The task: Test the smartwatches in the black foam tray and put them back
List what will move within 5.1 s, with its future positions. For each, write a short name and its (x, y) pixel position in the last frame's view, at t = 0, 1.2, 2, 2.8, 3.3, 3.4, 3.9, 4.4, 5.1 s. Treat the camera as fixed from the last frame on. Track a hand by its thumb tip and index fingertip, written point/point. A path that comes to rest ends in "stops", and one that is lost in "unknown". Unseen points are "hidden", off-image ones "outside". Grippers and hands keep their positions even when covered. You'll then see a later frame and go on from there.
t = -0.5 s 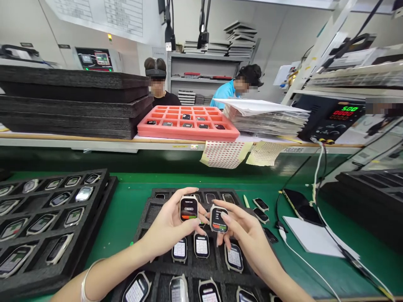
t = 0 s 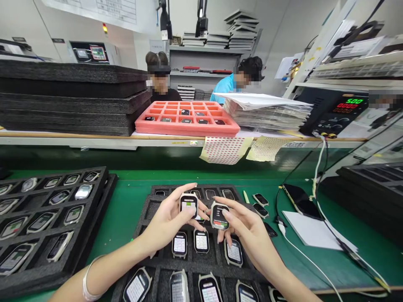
smartwatch with pale case: (220, 216) (227, 221) (221, 219) (222, 217) (223, 210) stops
smartwatch with pale case: (188, 206) (196, 209) (196, 208) (166, 209) (166, 204) stops
smartwatch with pale case: (155, 243) (155, 243) (155, 243) (155, 243) (155, 243) (155, 243) (155, 243) (160, 230) (186, 201)
smartwatch with pale case: hidden hidden hidden hidden (242, 208) (242, 208) (242, 208) (243, 206) (244, 198)
black foam tray: (200, 267) (200, 267) (200, 267) (200, 267) (205, 272) (205, 262) (204, 258) stops
left hand: (198, 206)/(200, 184) (196, 215)/(198, 190) (203, 218)/(198, 185) (167, 214)/(168, 201) (155, 216)/(157, 198) (155, 212)/(157, 196) (148, 235)/(160, 221) (152, 232)/(158, 223) (182, 209)/(184, 191)
right hand: (220, 210)/(213, 197) (224, 215)/(215, 202) (218, 228)/(214, 198) (225, 224)/(220, 201) (249, 222)/(245, 209) (245, 217)/(241, 204) (198, 211)/(196, 198) (243, 209)/(238, 200) (241, 200)/(236, 188)

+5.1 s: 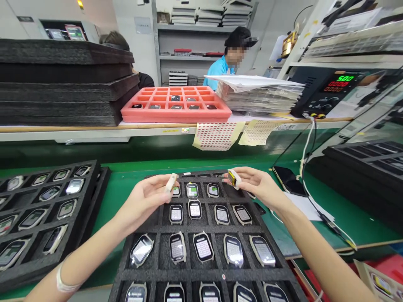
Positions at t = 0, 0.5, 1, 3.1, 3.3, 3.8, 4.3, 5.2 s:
smartwatch with pale case: (171, 184) (179, 184) (189, 199) hidden hidden hidden (148, 190) (186, 194)
smartwatch with pale case: (234, 179) (213, 190) (220, 188) hidden hidden (270, 191) (218, 195) (216, 199)
left hand: (173, 194)/(176, 177) (185, 200)/(186, 174) (195, 211)/(193, 184) unknown
right hand: (232, 182)/(228, 171) (204, 201)/(208, 181) (218, 188)/(212, 178) unknown

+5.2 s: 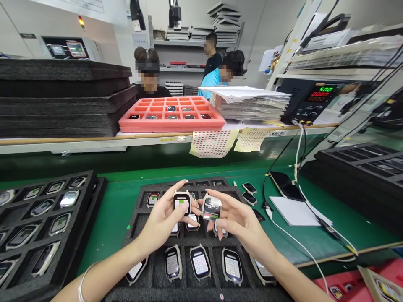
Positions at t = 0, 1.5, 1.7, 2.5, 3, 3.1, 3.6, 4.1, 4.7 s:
smartwatch with pale case: (182, 204) (183, 206) (181, 211) (145, 226) stops
smartwatch with pale case: (212, 208) (212, 213) (219, 209) (230, 200) stops
smartwatch with pale case: (174, 228) (174, 228) (174, 228) (174, 228) (173, 227) (173, 228) (178, 204) (187, 206) (186, 212)
smartwatch with pale case: (240, 224) (240, 224) (240, 224) (240, 224) (237, 223) (237, 223) (235, 212) (211, 205) (216, 214)
left hand: (187, 202)/(186, 179) (194, 211)/(186, 180) (194, 223)/(183, 182) (146, 233)/(152, 216) (171, 234)/(170, 222) (171, 234)/(171, 220) (178, 202)/(179, 192) (190, 212)/(193, 195) (193, 205)/(196, 193)
right hand: (214, 218)/(206, 190) (211, 231)/(205, 194) (219, 219)/(211, 191) (246, 233)/(238, 220) (243, 234)/(236, 219) (242, 234)/(235, 218) (239, 225)/(235, 202) (214, 207)/(210, 193) (222, 208)/(213, 199)

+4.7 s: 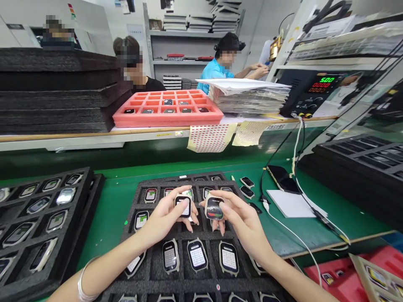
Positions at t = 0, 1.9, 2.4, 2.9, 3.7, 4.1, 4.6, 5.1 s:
smartwatch with pale case: (183, 206) hidden hidden hidden (182, 200) stops
smartwatch with pale case: (215, 208) hidden (249, 198) (212, 199) (212, 202) (212, 204) (213, 210) (212, 208)

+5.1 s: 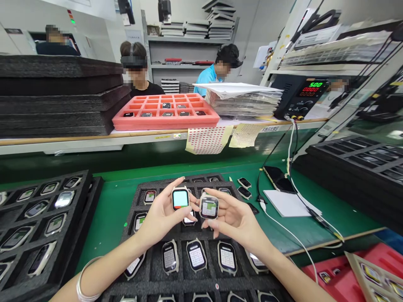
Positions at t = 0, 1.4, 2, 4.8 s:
smartwatch with pale case: (180, 199) hidden (167, 226) (167, 226)
smartwatch with pale case: (209, 207) hidden hidden (237, 219)
smartwatch with pale case: (188, 219) (192, 219) (183, 190) hidden
smartwatch with pale case: hidden (217, 221) (210, 193) hidden
left hand: (193, 208)/(186, 176) (193, 228)/(191, 209) (186, 194)/(184, 181) unknown
right hand: (208, 220)/(204, 188) (220, 234)/(213, 215) (210, 202)/(206, 182) unknown

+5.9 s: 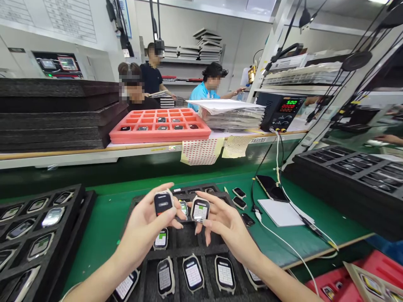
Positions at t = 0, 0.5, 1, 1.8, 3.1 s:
smartwatch with pale case: (164, 204) (176, 213) (173, 210) (173, 213) (185, 224)
smartwatch with pale case: (200, 211) (204, 213) (202, 212) (204, 217) (208, 225)
left hand: (176, 208)/(171, 184) (183, 216)/(183, 191) (183, 219)/(178, 187) (184, 220)/(181, 190) (191, 236)/(190, 208)
right hand: (203, 219)/(197, 191) (203, 210)/(198, 197) (201, 219)/(196, 193) (205, 210)/(196, 199) (210, 238)/(202, 216)

